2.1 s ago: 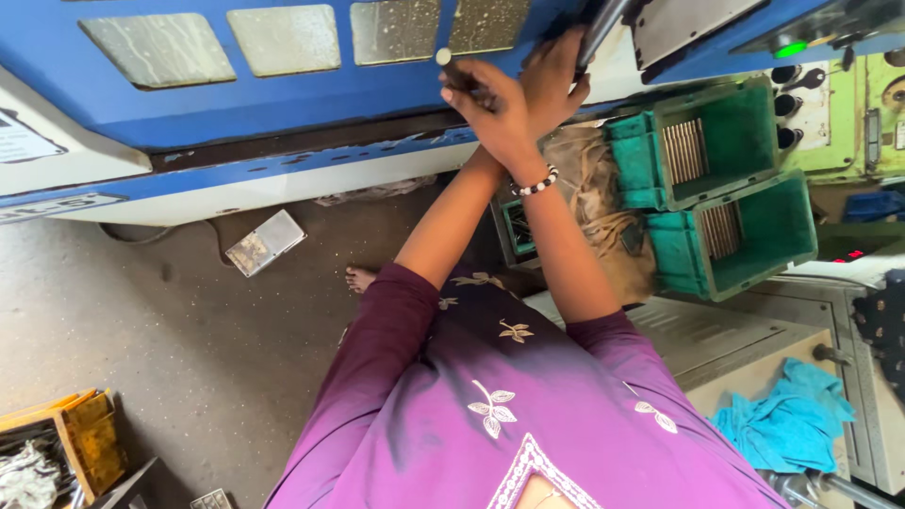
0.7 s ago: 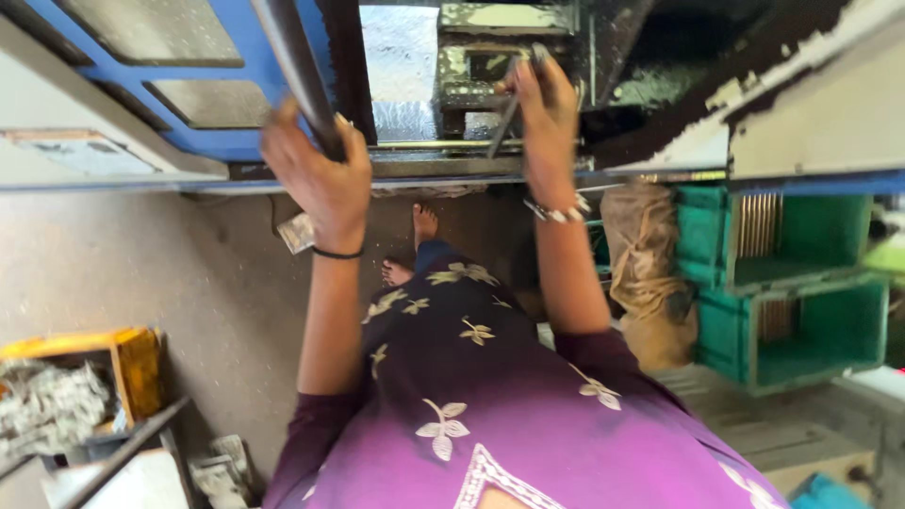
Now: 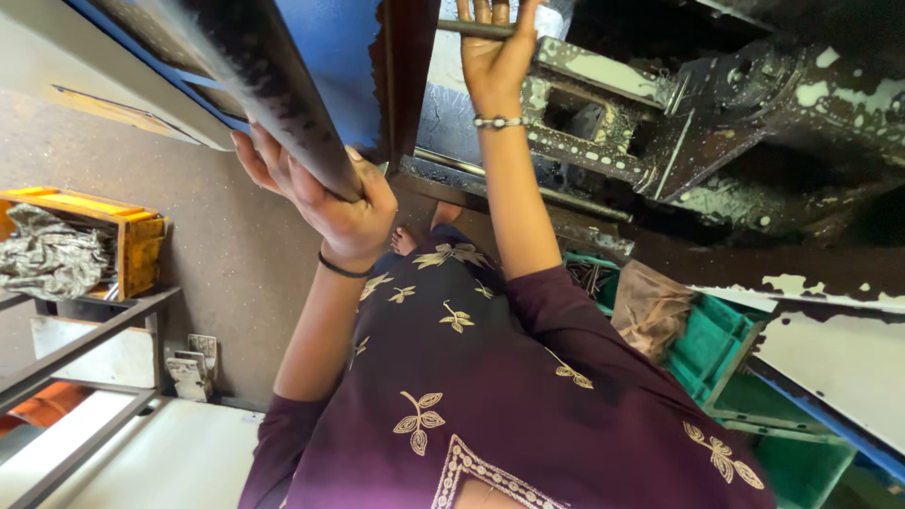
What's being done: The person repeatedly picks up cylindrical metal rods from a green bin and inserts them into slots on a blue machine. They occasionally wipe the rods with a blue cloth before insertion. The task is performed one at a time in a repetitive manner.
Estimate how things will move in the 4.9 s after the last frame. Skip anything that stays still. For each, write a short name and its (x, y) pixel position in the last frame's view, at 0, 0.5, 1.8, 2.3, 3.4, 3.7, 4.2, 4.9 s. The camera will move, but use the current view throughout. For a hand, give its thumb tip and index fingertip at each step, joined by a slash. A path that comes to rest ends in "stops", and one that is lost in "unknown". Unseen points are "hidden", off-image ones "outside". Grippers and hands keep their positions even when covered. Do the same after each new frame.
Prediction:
blue sliding machine door with windows: (290, 64) (293, 57) (259, 58) (264, 64) (343, 117) (365, 134) (514, 211) (647, 408)
cylindrical metal rod: (478, 28) (466, 35) hidden outside hidden hidden hidden hidden
metal rod with machined tip: hidden (479, 1) outside (454, 4) (809, 477) (805, 460) (774, 453) outside
left hand: (345, 147)/(297, 137) (344, 152)/(306, 139) (351, 162)/(344, 135) (360, 156)/(319, 133) (336, 136)/(321, 111) (376, 162)/(355, 130) (589, 270)/(562, 209) (612, 491)/(663, 503)
right hand: outside outside (394, 19)/outside (424, 12)/outside (814, 488)/(851, 457) (811, 451)/(870, 455) (775, 448)/(822, 430) outside

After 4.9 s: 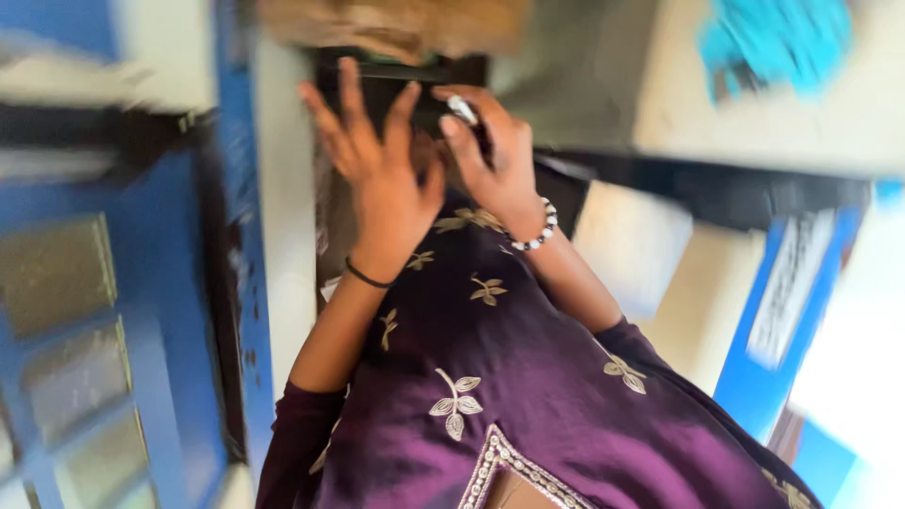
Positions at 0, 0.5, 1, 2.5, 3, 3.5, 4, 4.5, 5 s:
metal rod with machined tip: (472, 124) (757, 126) (834, 138) (489, 60) (486, 43) (506, 38) (486, 49) (498, 56) (532, 114)
left hand: (433, 149)/(415, 86) (728, 79)/(771, 42) outside unknown
right hand: (445, 118)/(444, 94) (733, 124)/(733, 120) (825, 128)/(830, 109) (491, 75)/(496, 62) (485, 53)/(486, 37) (491, 30)/(493, 28) (480, 49)/(470, 55) (497, 47)/(486, 69) (527, 112)/(510, 119)

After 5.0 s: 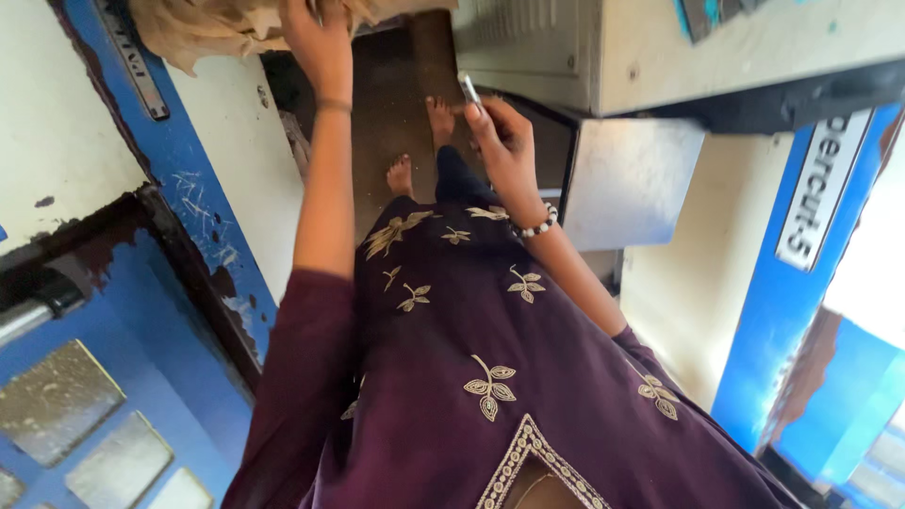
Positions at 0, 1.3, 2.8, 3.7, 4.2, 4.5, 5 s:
blue sliding machine door with window grid: hidden hidden (840, 470) (882, 474) outside outside outside
metal rod with machined tip: (478, 106) (666, 459) (679, 483) outside outside outside (877, 482)
left hand: outside (688, 467)/(689, 463) (728, 479)/(731, 477) outside (835, 507)/(851, 496) (814, 492)/(836, 485) (830, 495)/(839, 486)
right hand: (470, 108)/(456, 113) (649, 472)/(654, 461) (676, 480)/(675, 482) outside outside outside (864, 475)/(869, 472)

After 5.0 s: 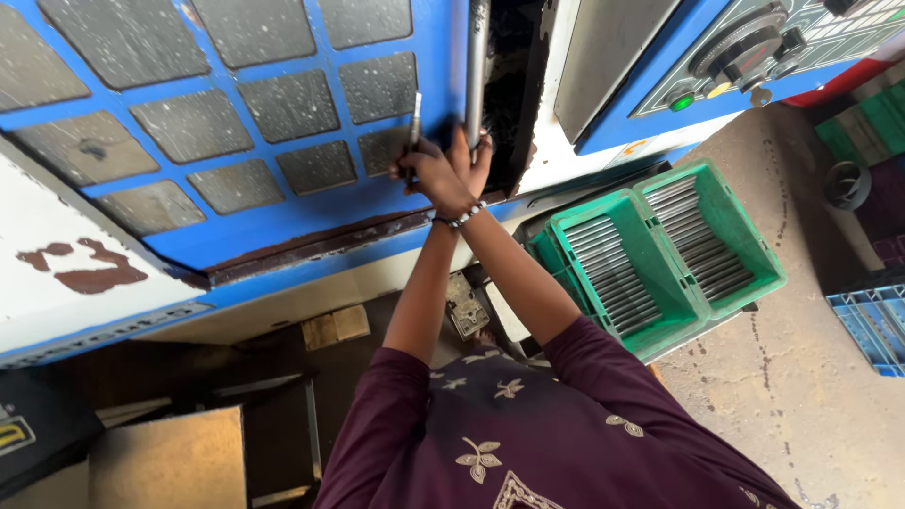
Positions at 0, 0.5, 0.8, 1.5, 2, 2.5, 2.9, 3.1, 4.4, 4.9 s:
blue sliding machine door with window grid: (247, 120) (248, 109) (237, 104) (254, 110) (249, 124) (251, 126) (257, 123) (253, 122) stops
metal rod with machined tip: (413, 139) (388, 159) (382, 162) (389, 162) (396, 159) (394, 161) (393, 162) (390, 164) (384, 168) (380, 173)
right hand: (407, 159)/(401, 155) (390, 180)/(382, 174) (382, 184)/(374, 177) (390, 188)/(381, 181) (390, 180)/(387, 179) (388, 184)/(390, 183) (386, 185)/(390, 184) (384, 187)/(388, 184) (383, 191)/(383, 185) (381, 197)/(382, 191)

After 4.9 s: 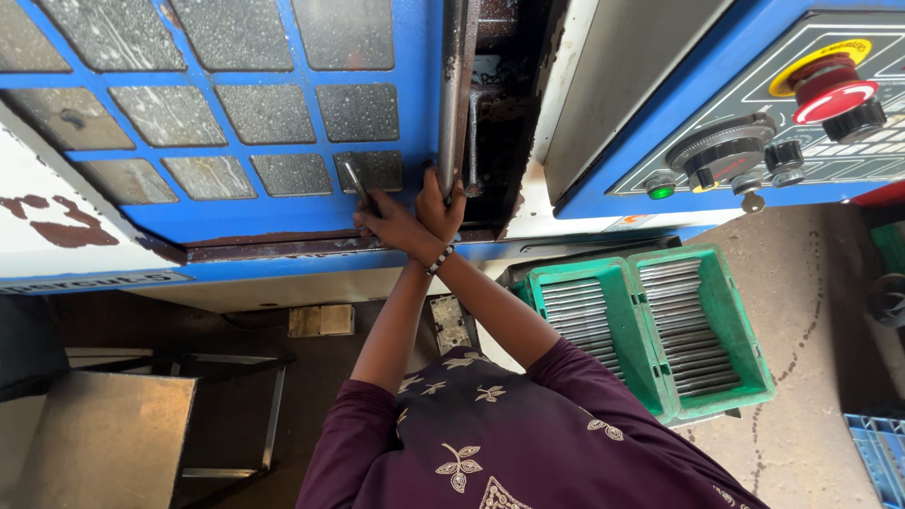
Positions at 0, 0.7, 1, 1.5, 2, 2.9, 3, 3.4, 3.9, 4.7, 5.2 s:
blue sliding machine door with window grid: (240, 113) (243, 117) (239, 117) (238, 120) (236, 111) (251, 105) (265, 106) (275, 118) (274, 114) (284, 102) (298, 168)
metal rod with machined tip: (361, 191) (357, 200) (355, 204) (368, 202) (359, 205) (353, 194) (349, 192) (345, 197) (344, 200) (333, 233) (329, 244)
right hand: (355, 215)/(360, 209) (355, 221)/(361, 211) (354, 225)/(362, 217) (362, 224)/(373, 223) (355, 220)/(364, 220) (347, 209)/(360, 200) (344, 208)/(356, 195) (341, 212)/(350, 214) (341, 222)/(349, 225) (346, 247)/(352, 237) (342, 256)/(350, 245)

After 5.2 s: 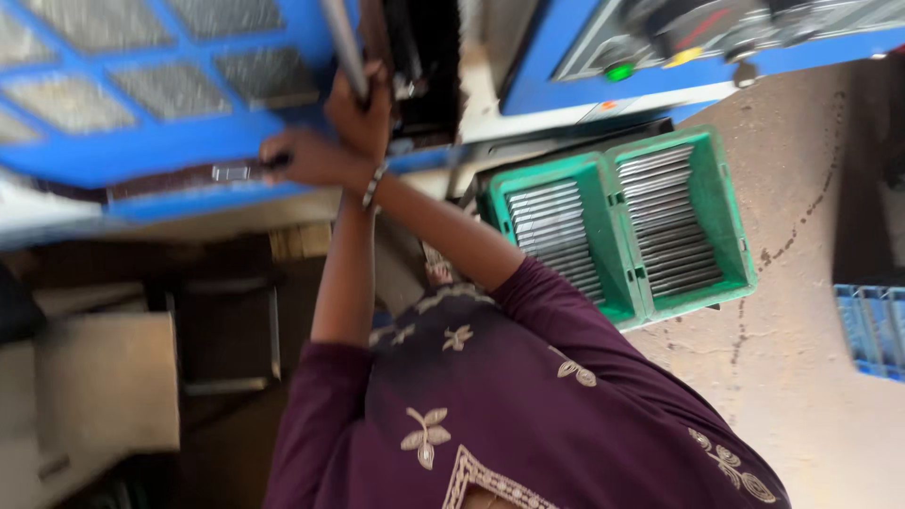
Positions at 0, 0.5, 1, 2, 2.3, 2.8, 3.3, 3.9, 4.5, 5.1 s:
blue sliding machine door with window grid: (170, 78) (147, 100) (134, 86) (83, 84) (79, 80) (29, 75) (22, 67) (52, 42) (128, 11) outside
metal rod with machined tip: (247, 170) (232, 121) (216, 104) (199, 146) (206, 142) (186, 170) (187, 221) (245, 216) (313, 168) (273, 101)
left hand: (377, 74)/(373, 67) (389, 76)/(386, 67) (389, 76)/(384, 72) (326, 84)/(319, 79) (319, 87)/(318, 81) (278, 93)/(282, 86) (209, 83)/(215, 92) (269, 77)/(266, 84) (408, 63)/(394, 63) (431, 75)/(428, 58)
right hand: (266, 181)/(275, 167) (239, 143)/(239, 118) (222, 127)/(229, 118) (209, 158)/(209, 150) (210, 142)/(219, 139) (185, 167)/(193, 163) (173, 210)/(185, 197) (224, 204)/(230, 198) (297, 157)/(311, 152) (294, 70)/(289, 81)

